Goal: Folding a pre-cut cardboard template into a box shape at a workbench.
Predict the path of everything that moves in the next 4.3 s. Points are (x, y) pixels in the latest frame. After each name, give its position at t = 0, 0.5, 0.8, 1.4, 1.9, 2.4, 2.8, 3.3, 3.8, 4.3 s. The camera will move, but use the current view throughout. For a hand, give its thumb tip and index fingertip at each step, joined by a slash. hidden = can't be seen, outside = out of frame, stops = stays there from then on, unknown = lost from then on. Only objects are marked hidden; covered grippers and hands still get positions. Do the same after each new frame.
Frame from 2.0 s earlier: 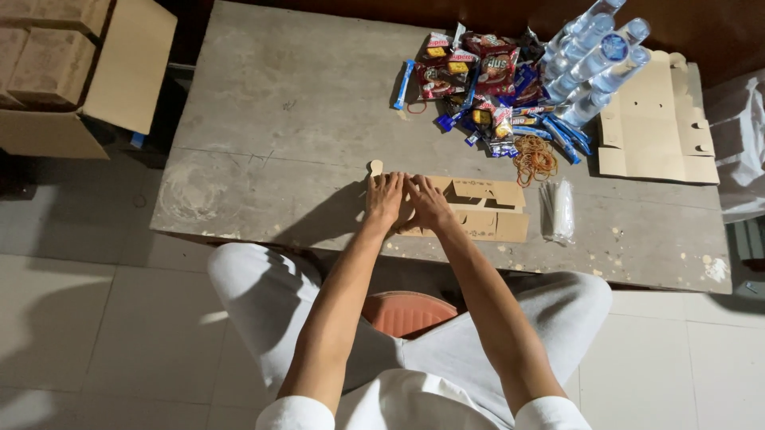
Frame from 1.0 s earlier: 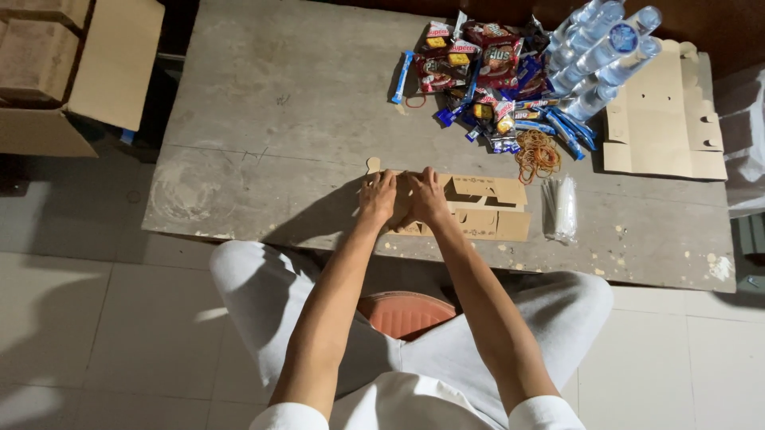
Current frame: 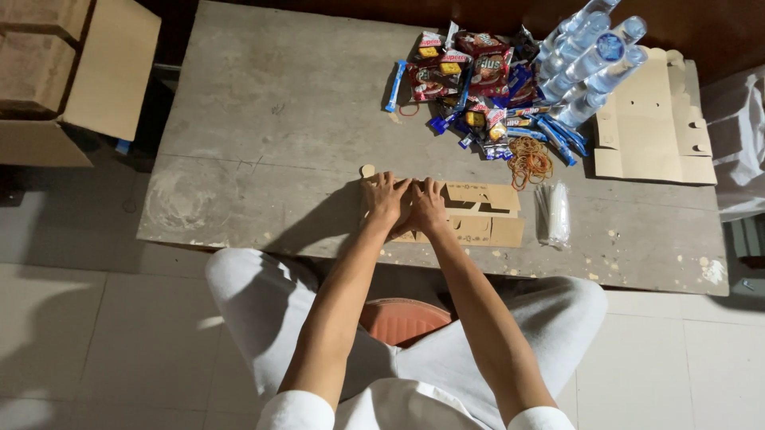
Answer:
left hand: (393, 206)/(411, 184) (384, 205)/(393, 182) (372, 207)/(376, 182) (378, 207)/(375, 182) (375, 205)/(376, 185) (375, 193)/(374, 179) (366, 194)/(369, 167) (367, 195)/(365, 173) (368, 196)/(373, 180) (369, 196)/(367, 181)
right hand: (393, 235)/(413, 180) (395, 235)/(415, 180) (414, 211)/(414, 183) (398, 238)/(410, 199) (393, 242)/(393, 184) (399, 237)/(396, 186) (399, 237)/(400, 189) (399, 235)/(397, 189) (398, 237)/(394, 188) (398, 235)/(396, 194)

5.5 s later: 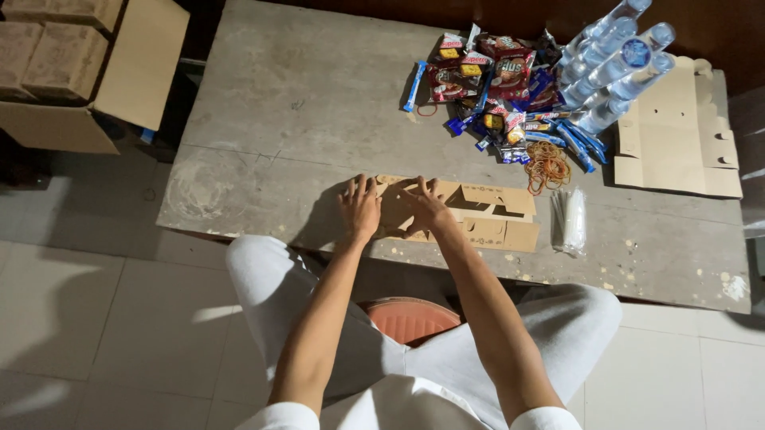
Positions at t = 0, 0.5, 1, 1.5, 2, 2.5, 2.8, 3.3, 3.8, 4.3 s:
left hand: (379, 199)/(373, 183) (380, 240)/(367, 234) (390, 241)/(387, 225) (391, 242)/(386, 223) (392, 243)/(397, 228) (394, 248)/(396, 233) (395, 248)/(397, 233) (393, 242)/(392, 231) (393, 237)/(390, 222) (396, 211)/(390, 189)
right hand: (404, 239)/(397, 189) (405, 242)/(398, 190) (404, 241)/(401, 190) (408, 239)/(402, 182) (406, 241)/(395, 187) (405, 237)/(403, 175) (405, 239)/(394, 177) (405, 240)/(397, 176) (406, 240)/(396, 186) (406, 238)/(403, 177)

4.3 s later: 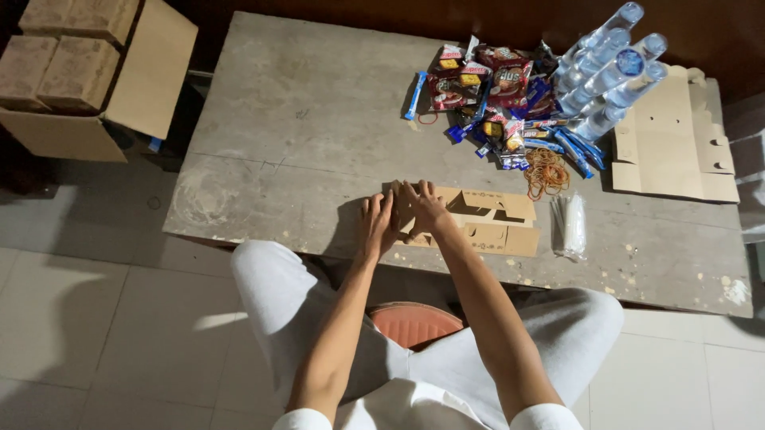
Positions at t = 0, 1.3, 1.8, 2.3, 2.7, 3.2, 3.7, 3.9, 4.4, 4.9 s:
left hand: (397, 215)/(392, 194) (398, 201)/(392, 183) (402, 200)/(394, 180) (397, 209)/(391, 188) (391, 234)/(390, 218) (393, 251)/(387, 235) (396, 254)/(386, 235) (395, 246)/(388, 233) (391, 216)/(384, 206) (389, 197)/(393, 180)

